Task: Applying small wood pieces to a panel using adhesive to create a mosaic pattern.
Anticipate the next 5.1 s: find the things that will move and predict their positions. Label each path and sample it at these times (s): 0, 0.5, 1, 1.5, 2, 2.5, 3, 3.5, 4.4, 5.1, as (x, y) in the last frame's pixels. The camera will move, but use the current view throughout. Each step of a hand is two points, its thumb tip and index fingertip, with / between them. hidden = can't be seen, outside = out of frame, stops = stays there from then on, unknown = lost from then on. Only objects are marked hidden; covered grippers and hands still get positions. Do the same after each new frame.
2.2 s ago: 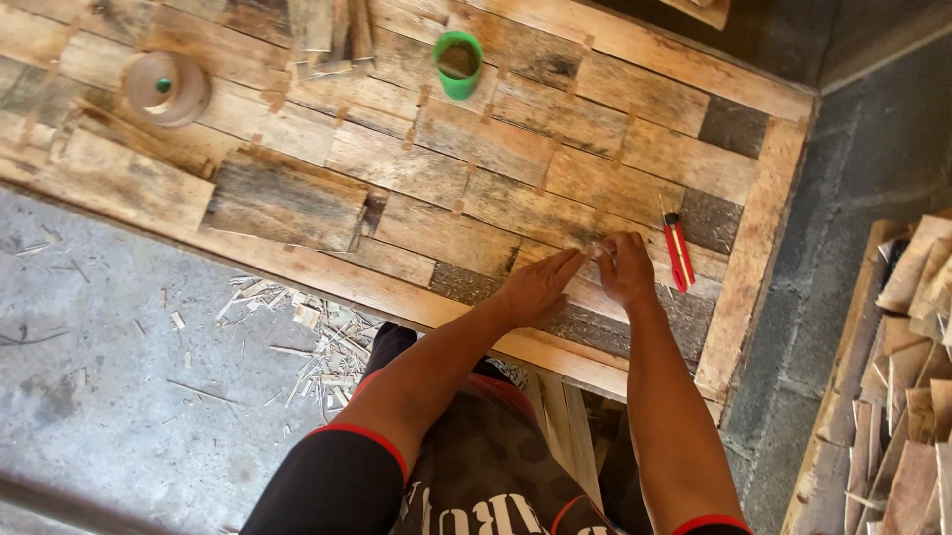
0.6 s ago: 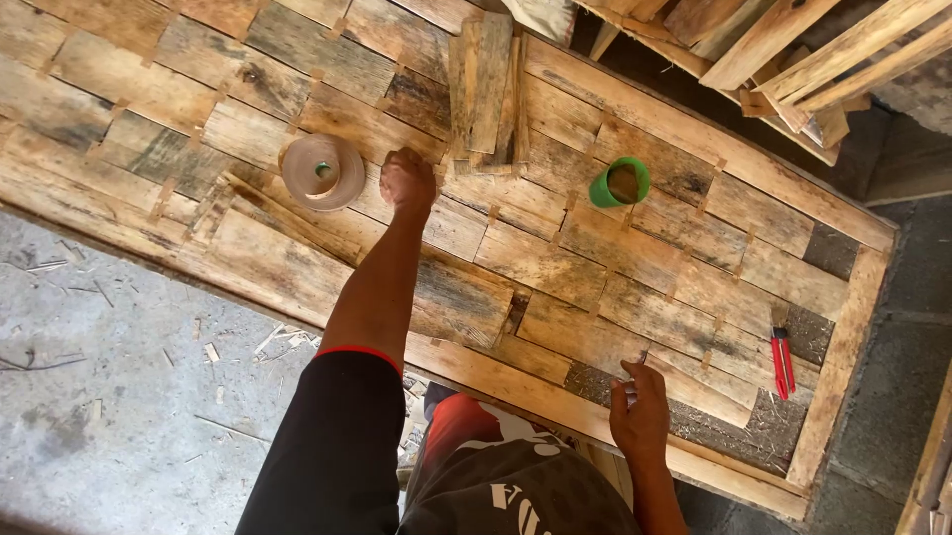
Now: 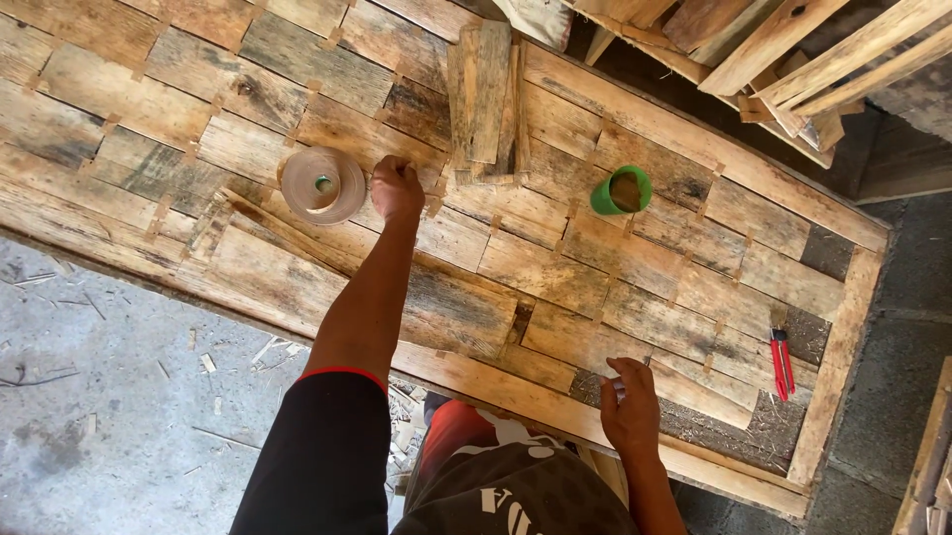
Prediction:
short brown paper tape strip: hidden (513, 251) (584, 297) (615, 253) (636, 222) (636, 216) (638, 213) (642, 212) (633, 221) (673, 308)
thin white cigarette: (631, 379) (655, 369) (565, 300) (618, 267) (643, 241) (665, 219) (670, 215) (674, 210) (665, 241) hidden
left hand: (412, 164)/(410, 164) (514, 244)/(513, 239) (576, 310)/(588, 299) (603, 248)/(601, 244) (623, 224)/(629, 201) (630, 208)/(592, 196) (622, 197)/(598, 185) (630, 206)/(614, 184) (623, 216)/(602, 201) (656, 312)/(642, 295)
right hand: (604, 379)/(609, 362) (590, 319)/(588, 305) (588, 296)/(584, 294) (632, 255)/(627, 246) (642, 223)/(655, 220) (641, 209)/(660, 211) (652, 213)/(673, 208) (658, 216)/(677, 195) (649, 227)/(657, 220) (695, 310)/(693, 309)

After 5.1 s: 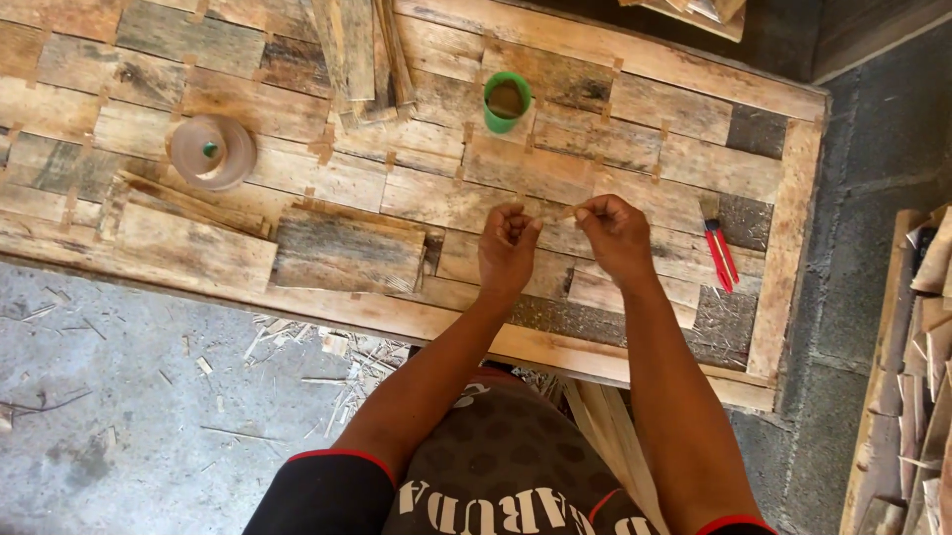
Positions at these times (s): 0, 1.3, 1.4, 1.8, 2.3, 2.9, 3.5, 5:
short brown paper tape strip: (556, 215) (572, 267) (573, 267) (573, 267) (575, 266) (579, 264) (574, 264) (581, 286)
left hand: (537, 222)/(523, 208) (567, 308)/(571, 280) (569, 307)/(572, 280) (570, 308)/(573, 279) (570, 310)/(576, 274) (571, 308)/(576, 275) (569, 308)/(568, 264) (448, 293)/(445, 263)
right hand: (580, 214)/(580, 214) (573, 258)/(578, 256) (573, 259)/(578, 257) (573, 258)/(578, 256) (574, 259)/(580, 256) (571, 248)/(593, 250) (572, 255)/(597, 247) (652, 350)/(689, 328)

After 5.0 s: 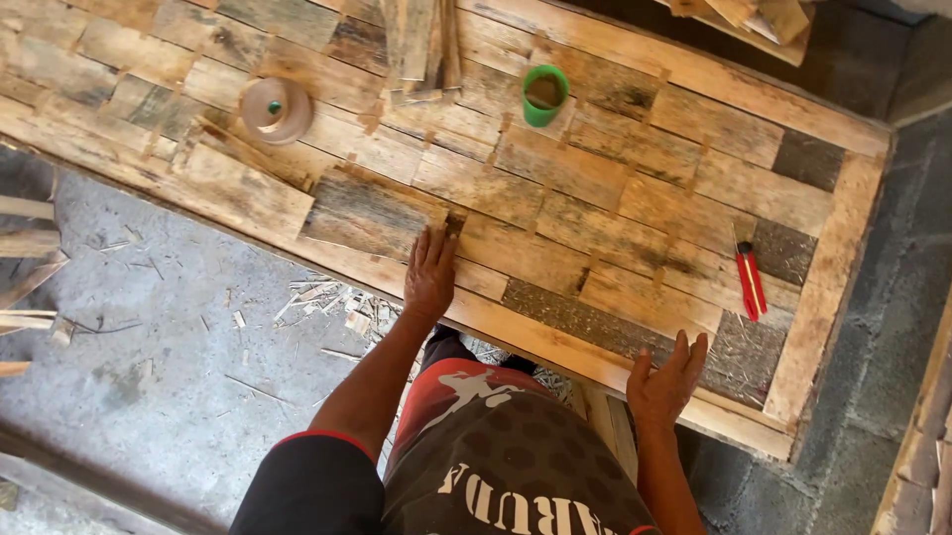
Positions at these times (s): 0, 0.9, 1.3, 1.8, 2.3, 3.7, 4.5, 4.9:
short brown paper tape strip: hidden hidden hidden hidden hidden hidden (353, 113) (457, 164)
dark gray-streaked wood veneer piece: (372, 217) (347, 228) (369, 230) stops
left hand: (451, 267)/(452, 236) (418, 244)/(402, 201) (344, 137)/(346, 130) (354, 134)/(351, 125) (349, 134)/(349, 136) (337, 131)/(345, 124) (342, 112)/(351, 132) (443, 166)/(444, 145)
right hand: (645, 351)/(686, 333) (514, 247)/(534, 220) (501, 247)/(518, 224) (499, 247)/(514, 226) (497, 248)/(514, 226) (502, 250)/(515, 228) (490, 228)/(499, 209) (472, 176)/(467, 174)

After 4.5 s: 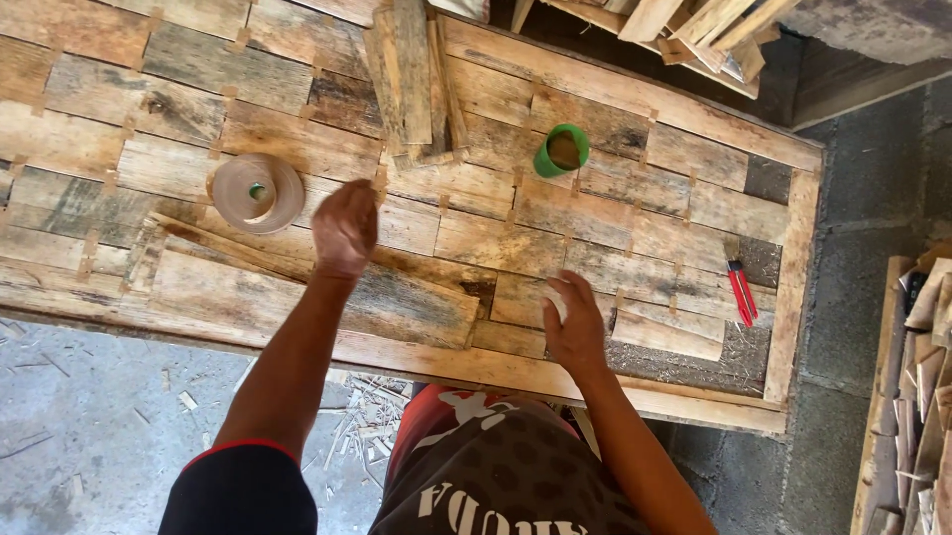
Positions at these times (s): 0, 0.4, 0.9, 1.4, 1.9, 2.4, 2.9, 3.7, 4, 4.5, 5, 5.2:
short brown paper tape strip: (372, 187) (516, 247) (559, 213) (580, 180) (590, 170) (587, 172) (583, 160) (577, 168) (582, 158) (580, 160) (569, 161) (567, 164)
left hand: (361, 189)/(371, 207) (514, 259)/(519, 241) (559, 214)/(553, 206) (576, 175)/(571, 172) (576, 167)/(568, 165) (580, 168)/(573, 157) (561, 159)/(544, 149) (568, 154)/(532, 155) (561, 145)/(535, 143) (567, 160)/(550, 142) (560, 157)/(537, 144) (559, 159)/(538, 146)
right hand: (547, 301)/(552, 280) (522, 251)/(513, 247) (566, 217)/(562, 213) (590, 180)/(586, 183) (608, 175)/(608, 164) (594, 172)/(593, 169) (593, 161)/(609, 151) (588, 164)/(606, 153) (597, 158)/(614, 146) (596, 156)/(610, 135) (598, 188)/(578, 140) (594, 192)/(573, 148)

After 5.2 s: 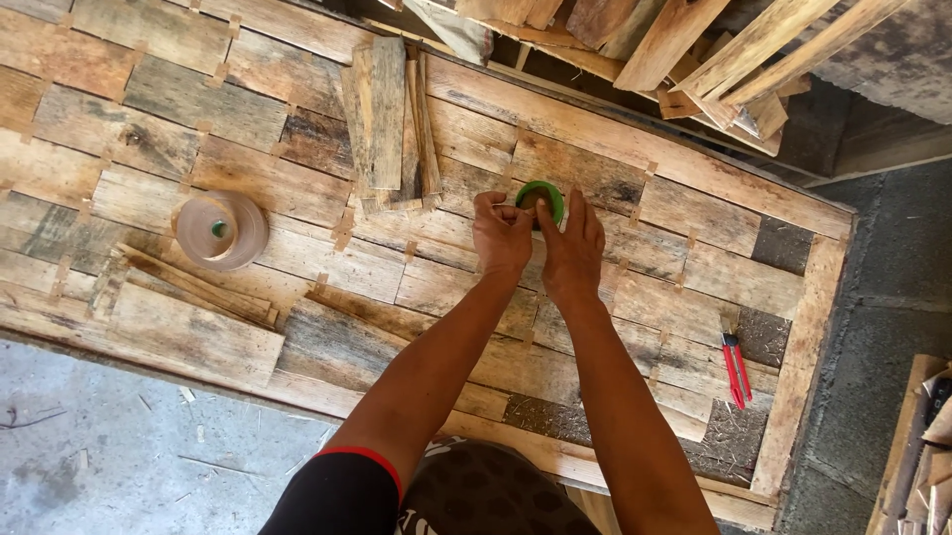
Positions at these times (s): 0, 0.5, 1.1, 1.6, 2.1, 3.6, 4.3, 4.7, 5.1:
short brown paper tape strip: (533, 218) (494, 252) (442, 302) (395, 311) (392, 313) (388, 311) (376, 321) hidden hidden
dark gray-streaked wood veneer piece: (339, 348) (339, 348) (339, 348) (319, 358) (315, 362) (285, 380) (261, 394) (274, 401) (274, 401)
thin white cigarette: (501, 207) hidden hidden hidden hidden hidden (347, 328) hidden hidden
left hand: (526, 212)/(504, 197) (481, 259)/(460, 244) (425, 314)/(407, 298) (399, 366)/(383, 341) (393, 364)/(383, 346) (397, 359)/(387, 343) (381, 353)/(380, 333) (348, 301)/(353, 297) (314, 251)/(321, 232)
right hand: (561, 250)/(539, 203) (504, 256)/(506, 254) (453, 295)/(456, 299) (401, 299)/(409, 294) (403, 296)/(412, 292) (384, 293)/(404, 296) (377, 316)/(398, 297) (404, 322)/(414, 308) (447, 382)/(456, 362)

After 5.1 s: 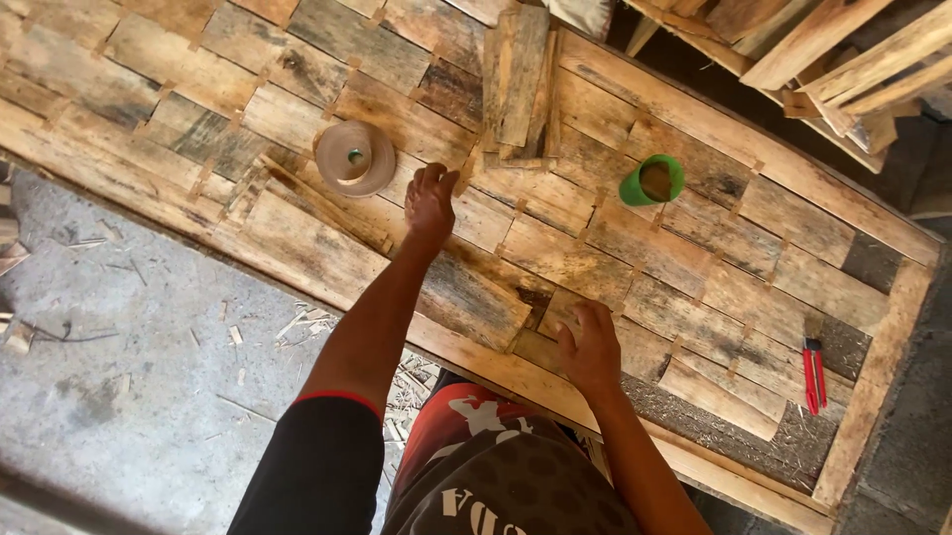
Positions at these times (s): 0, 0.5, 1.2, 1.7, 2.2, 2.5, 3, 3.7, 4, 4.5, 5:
short brown paper tape strip: hidden hidden hidden hidden (461, 178) (469, 209) (504, 234) (579, 252) (597, 255) (626, 233) (638, 189)
thin white cigarette: hidden hidden hidden (429, 208) (411, 347) (402, 319) hidden hidden hidden hidden hidden
left hand: (446, 188)/(457, 172) (459, 164)/(464, 151) (456, 159)/(460, 153) (429, 197)/(429, 196) (413, 349)/(408, 337) (410, 317)/(406, 311) (495, 236)/(496, 230) (570, 257)/(572, 246) (589, 261)/(589, 252) (618, 234)/(616, 226) (620, 186)/(602, 176)
right hand: (561, 326)/(573, 308) (574, 337)/(583, 321) (581, 341)/(589, 325) (553, 277)/(554, 273) (484, 220)/(460, 190) (473, 216)/(472, 211) (515, 229)/(506, 231) (597, 250)/(586, 248) (615, 263)/(609, 252) (635, 236)/(632, 235) (650, 189)/(665, 183)

